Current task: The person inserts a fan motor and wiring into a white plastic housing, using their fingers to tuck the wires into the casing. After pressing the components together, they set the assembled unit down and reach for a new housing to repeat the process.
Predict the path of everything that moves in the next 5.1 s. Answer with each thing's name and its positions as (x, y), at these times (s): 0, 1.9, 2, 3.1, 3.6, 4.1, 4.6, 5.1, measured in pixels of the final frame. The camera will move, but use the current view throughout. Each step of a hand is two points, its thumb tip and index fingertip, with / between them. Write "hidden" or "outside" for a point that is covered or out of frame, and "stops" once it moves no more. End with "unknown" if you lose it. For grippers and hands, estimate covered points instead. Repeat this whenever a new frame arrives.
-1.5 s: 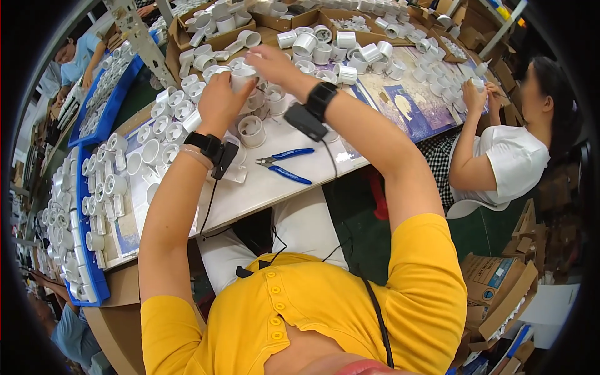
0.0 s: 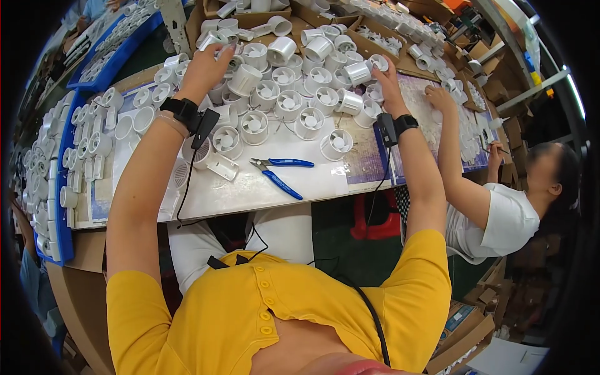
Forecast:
white plastic fan housing with handle: (181, 176) (181, 176) (181, 176) (167, 170) (156, 170) (130, 177) (154, 152) (145, 143)
white fan motor with wires: (227, 142) (227, 142) (227, 142) (214, 135) (219, 122) (211, 135) (207, 153) (189, 176)
left hand: (231, 49)/(217, 48) (184, 209)/(164, 187) (183, 205)/(162, 183) (175, 186)/(150, 168) (166, 185)/(140, 168) (133, 191)/(145, 164) (183, 181)/(174, 152) (172, 170)/(169, 146)
right hand: (372, 66)/(380, 55) (294, 141)/(301, 108) (285, 142)/(289, 110) (224, 148)/(218, 119) (218, 137)/(229, 100) (241, 109)/(197, 113) (229, 119)/(191, 131) (230, 130)/(196, 132)

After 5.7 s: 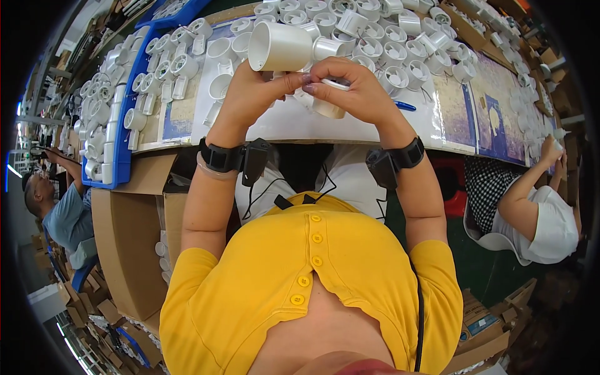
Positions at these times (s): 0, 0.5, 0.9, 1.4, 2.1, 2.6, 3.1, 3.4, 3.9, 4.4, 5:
white plastic fan housing with handle: (279, 49) (268, 64) (281, 63) (281, 56) (280, 57) (284, 63) (286, 76) stops
white fan motor with wires: (330, 98) (342, 89) (336, 86) (320, 69) (317, 73) (312, 94) (308, 109) stops
left hand: (304, 79)/(299, 65) (283, 80)/(271, 59) (296, 82)/(253, 51) (301, 86)/(254, 40) (286, 84)/(253, 41) (283, 87)/(255, 48) (283, 98)/(263, 63) (280, 98)/(262, 64) (278, 93)/(267, 61) (287, 96)/(274, 60) (285, 97)/(272, 58)
right hand: (312, 92)/(308, 83) (326, 77)/(326, 66) (321, 70)/(321, 58) (306, 68)/(297, 58) (305, 70)/(295, 58) (309, 76)/(300, 68) (301, 93)/(297, 88) stops

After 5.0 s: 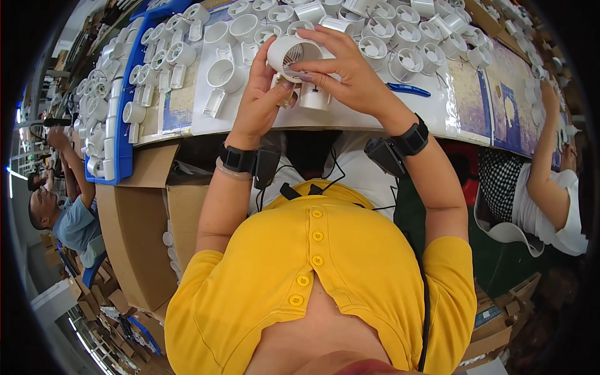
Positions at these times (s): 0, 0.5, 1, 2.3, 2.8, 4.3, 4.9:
white plastic fan housing with handle: (292, 62) (292, 63) (289, 61) (294, 64) (277, 46) (261, 80) (256, 77)
white fan motor with wires: (316, 96) (315, 97) (316, 93) (311, 103) (314, 83) (270, 65) (266, 65)
left hand: (289, 82)/(273, 41) (288, 85)/(273, 43) (289, 82)/(269, 42) (286, 84)/(277, 44) (278, 68)/(253, 25) (272, 90)/(268, 66) (260, 88)/(253, 79)
right hand: (308, 78)/(298, 74) (305, 79)/(299, 75) (307, 79)/(307, 76) (308, 83)/(304, 81) (316, 80)/(312, 54) (291, 88)/(245, 58) (289, 77)/(242, 52)

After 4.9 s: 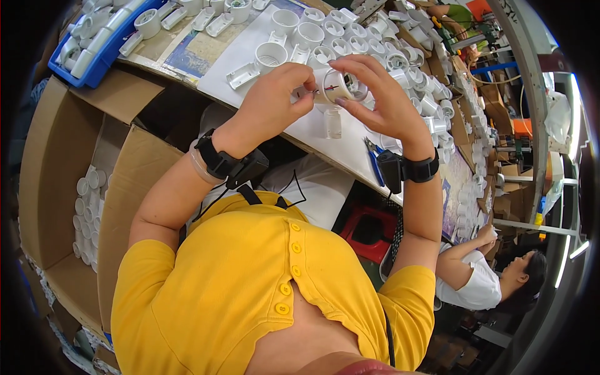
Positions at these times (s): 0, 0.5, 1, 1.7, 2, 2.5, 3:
white plastic fan housing with handle: (319, 86) (323, 85) (326, 97) (331, 100) (331, 105) (335, 90) (329, 79)
white fan motor with wires: (338, 86) (343, 85) (353, 87) (349, 79) (346, 82) (348, 69) (339, 60)
left hand: (310, 95)/(311, 84) (307, 100)/(307, 87) (320, 79)/(318, 67) (337, 61)/(345, 69) (338, 65)/(344, 69) (334, 62)/(337, 52) (335, 63)/(331, 39)
right hand: (342, 105)/(335, 64) (342, 112)/(332, 69) (342, 113)/(338, 64) (360, 83)/(341, 64) (358, 85)/(339, 65) (375, 84)/(365, 63) (348, 95)/(347, 87)

